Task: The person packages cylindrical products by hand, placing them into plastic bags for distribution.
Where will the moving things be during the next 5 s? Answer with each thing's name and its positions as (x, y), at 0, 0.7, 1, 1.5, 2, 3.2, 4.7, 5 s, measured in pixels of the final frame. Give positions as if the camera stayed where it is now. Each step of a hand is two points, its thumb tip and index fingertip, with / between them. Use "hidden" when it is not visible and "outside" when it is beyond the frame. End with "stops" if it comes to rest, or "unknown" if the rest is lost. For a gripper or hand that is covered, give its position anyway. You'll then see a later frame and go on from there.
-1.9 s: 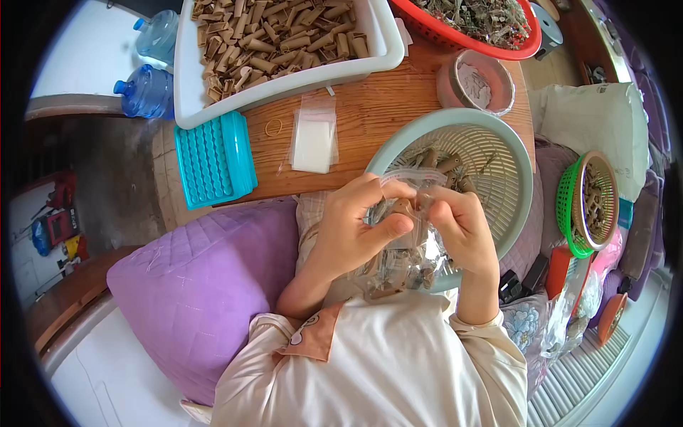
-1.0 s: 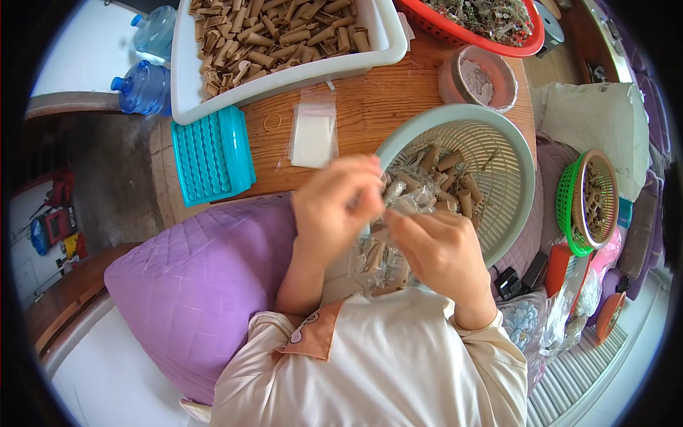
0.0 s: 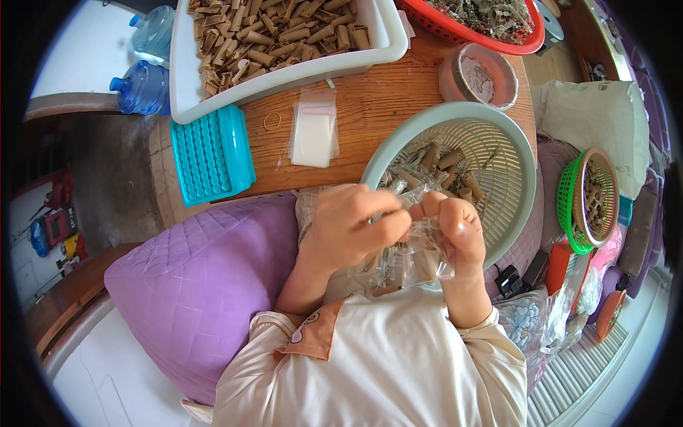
brown cardboard tube: hidden (447, 161) (454, 162) (550, 192) (553, 170) (429, 163) (482, 188) (484, 200)
small clear plastic bag: hidden (307, 117) (307, 111) (306, 115) (311, 119) (407, 216) (409, 183) (407, 185)
left hand: (408, 223)/(403, 217) (305, 134)/(293, 130) (300, 132)/(291, 134) (293, 131)/(290, 135) (305, 143)/(304, 142) (373, 200)/(374, 188) (382, 203)/(376, 174) (384, 209)/(375, 175)
right hand: (451, 224)/(452, 244) (461, 173)/(456, 153) (461, 169)/(460, 150) (527, 219)/(559, 205) (560, 218)/(559, 178) (433, 180)/(439, 151) (482, 209)/(502, 182) (485, 221)/(507, 198)

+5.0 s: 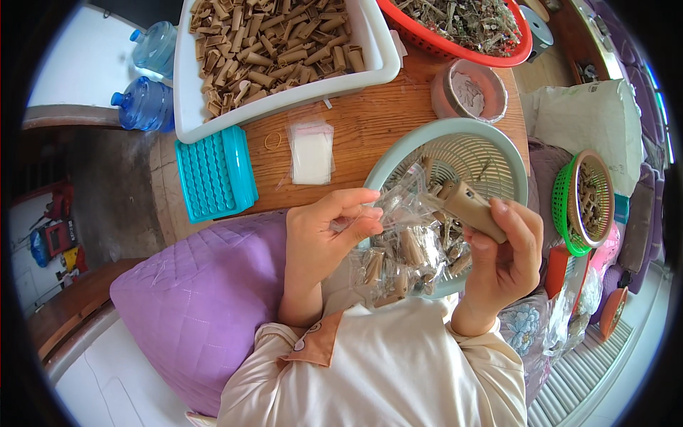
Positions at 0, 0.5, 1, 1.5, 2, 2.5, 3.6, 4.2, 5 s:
brown cardboard tube: (474, 210) (479, 232) (431, 215) (405, 215) (395, 204) (402, 215) (396, 251) (393, 271) (407, 236)
small clear plastic bag: (402, 200) (409, 200) (413, 209) (407, 205) (405, 194) (402, 210) (402, 246) (395, 266) (408, 234)
left hand: (382, 224)/(372, 192) (375, 214)/(363, 185) (389, 229)/(385, 193) (406, 230)/(398, 194) (405, 225)/(399, 188) (386, 227)/(369, 197) (368, 227)/(372, 225) (389, 268)/(380, 233) (412, 261)/(386, 237)
right hand: (475, 230)/(495, 207) (470, 251)/(494, 229) (435, 230)/(441, 201) (410, 232)/(414, 203) (415, 203)/(408, 167) (426, 200)/(414, 184) (438, 225)/(407, 212) (429, 260)/(400, 262) (406, 225)/(447, 242)

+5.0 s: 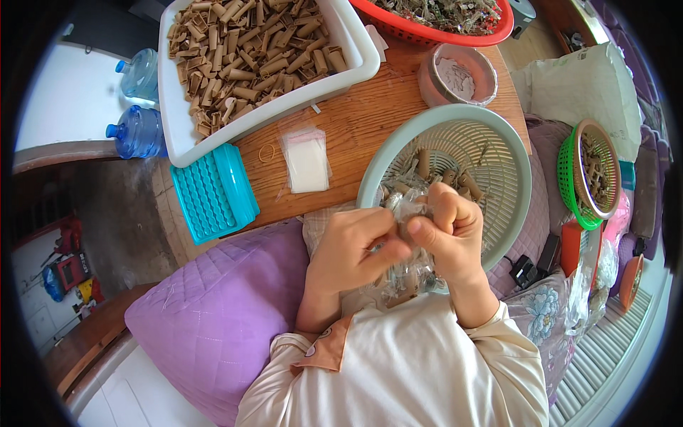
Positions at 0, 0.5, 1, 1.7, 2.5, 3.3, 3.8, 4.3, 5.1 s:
brown cardboard tube: (407, 235) (402, 249) (417, 238) hidden hidden hidden hidden hidden hidden
small clear plastic bag: (407, 233) (399, 249) (417, 238) hidden hidden hidden hidden hidden hidden
brown cardboard tube: hidden hidden (477, 175) (412, 177) (428, 176) (409, 167) (381, 168) (395, 184) (362, 192)
small clear plastic bag: hidden hidden hidden hidden (294, 143) (336, 163) (357, 181) (380, 186) (361, 193)
left hand: (415, 259)/(387, 237) (317, 176)/(316, 153) (330, 181)/(343, 183) (400, 237)/(392, 227) (294, 156)/(280, 155) (327, 178)/(320, 165) (346, 200)/(338, 174) (367, 209)/(359, 180) (371, 209)/(353, 172)
right hand: (405, 223)/(450, 235) (402, 266)/(402, 230) (486, 183)/(486, 168) (432, 187)/(414, 151) (432, 190)/(427, 158) (411, 183)/(416, 154) (393, 179)/(391, 153) (409, 187)/(409, 164) (380, 208)/(378, 174)

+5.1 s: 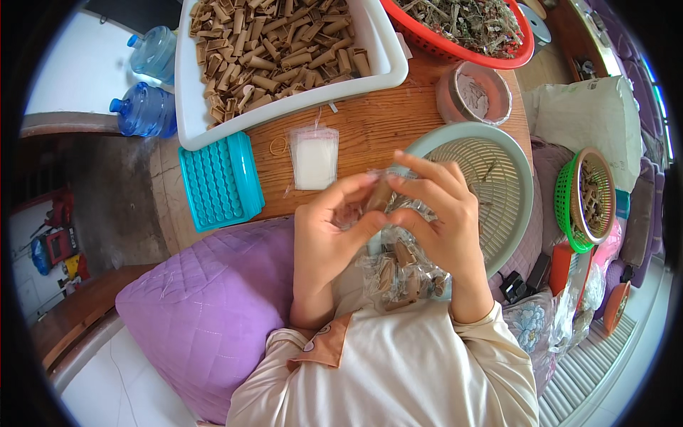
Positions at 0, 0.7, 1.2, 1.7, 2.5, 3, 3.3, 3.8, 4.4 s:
brown cardboard tube: (380, 196) (387, 215) hidden hidden hidden (392, 267) (410, 232) (404, 269) (412, 258)
small clear plastic bag: (379, 196) (388, 208) (393, 226) (404, 242) (408, 248) (388, 265) (412, 230) (405, 265) (410, 256)
left hand: (387, 214)/(372, 175) (373, 199)/(348, 169) (387, 214)/(390, 206) (392, 227)/(394, 219) (389, 230)/(391, 222) (309, 177)/(308, 174) (337, 218)/(353, 225) (394, 242)/(382, 232) (332, 172)/(325, 170)
right hand: (395, 213)/(398, 180) (403, 201)/(396, 182) (402, 239)/(393, 223) (409, 232)/(404, 212) (413, 232)/(405, 219) (407, 264)/(396, 247) (441, 233)/(424, 209) (453, 242)/(423, 250) (416, 262)/(419, 242)

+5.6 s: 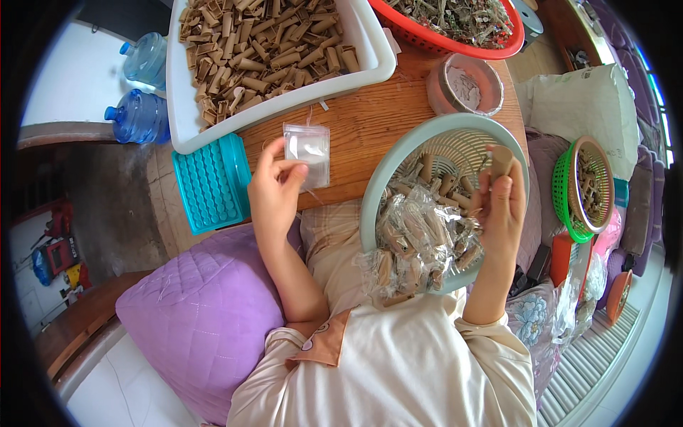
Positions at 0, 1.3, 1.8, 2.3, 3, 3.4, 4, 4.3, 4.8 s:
brown cardboard tube: (501, 164) (455, 189) (436, 198) (418, 190) (397, 198) (406, 221) (402, 253) stops
small clear plastic bag: (306, 155) (408, 205) (408, 202) (413, 193) (409, 192) (406, 213) (402, 245) stops
left hand: (306, 167)/(288, 143) (398, 223)/(385, 192) (416, 225)/(406, 182) (416, 214)/(405, 177) (401, 210)/(389, 167) (391, 205)/(382, 187) (397, 215)/(397, 206) (399, 218)/(404, 209) (394, 217)/(397, 212)
right hand: (509, 172)/(491, 149) (447, 201)/(463, 180) (436, 199)/(440, 186) (418, 191)/(425, 172) (407, 214)/(409, 167) (409, 202)/(402, 181) (406, 228)/(406, 221) (407, 225)/(407, 213) (405, 234)/(406, 223)

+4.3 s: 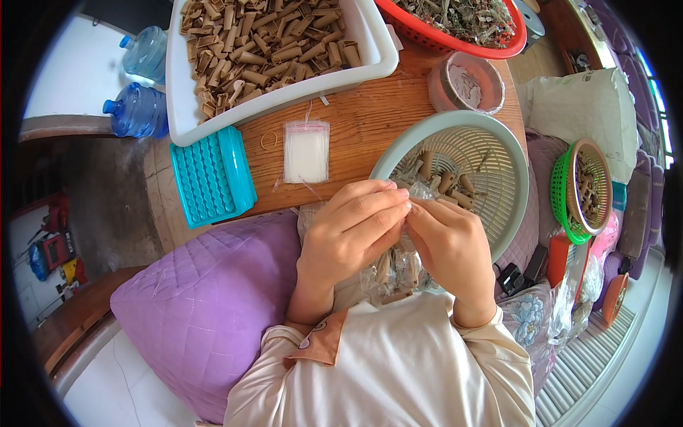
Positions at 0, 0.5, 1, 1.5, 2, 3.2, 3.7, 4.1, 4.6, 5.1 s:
brown cardboard tube: (400, 248) (400, 246) (401, 244) (393, 247) (386, 250) (392, 247) (411, 252) (416, 255) stops
small clear plastic bag: (403, 246) (400, 246) (400, 237) (399, 256) (383, 247) (396, 243) (410, 247) (416, 253) stops
brown cardboard tube: hidden hidden hidden hidden hidden hidden hidden hidden (439, 163) (457, 141)
small clear plastic bag: hidden hidden hidden hidden hidden (306, 150) (306, 150) (306, 150) (302, 147) (292, 128)
left hand: (398, 214)/(403, 204) (393, 212)/(396, 207) (338, 194)/(336, 187) (393, 218)/(396, 209) (328, 173)/(329, 171) (387, 211)/(385, 207) (360, 195)/(356, 189) (298, 148)/(283, 146) (287, 152)/(279, 153) (282, 144)/(275, 140)
right hand: (406, 221)/(406, 209) (403, 230)/(404, 219) (411, 227)/(401, 210) (401, 233)/(391, 203) (393, 239)/(381, 218) (434, 236)/(403, 221) (410, 235)/(446, 244) (470, 199)/(473, 191) (437, 158)/(446, 157) (462, 152)/(455, 133)

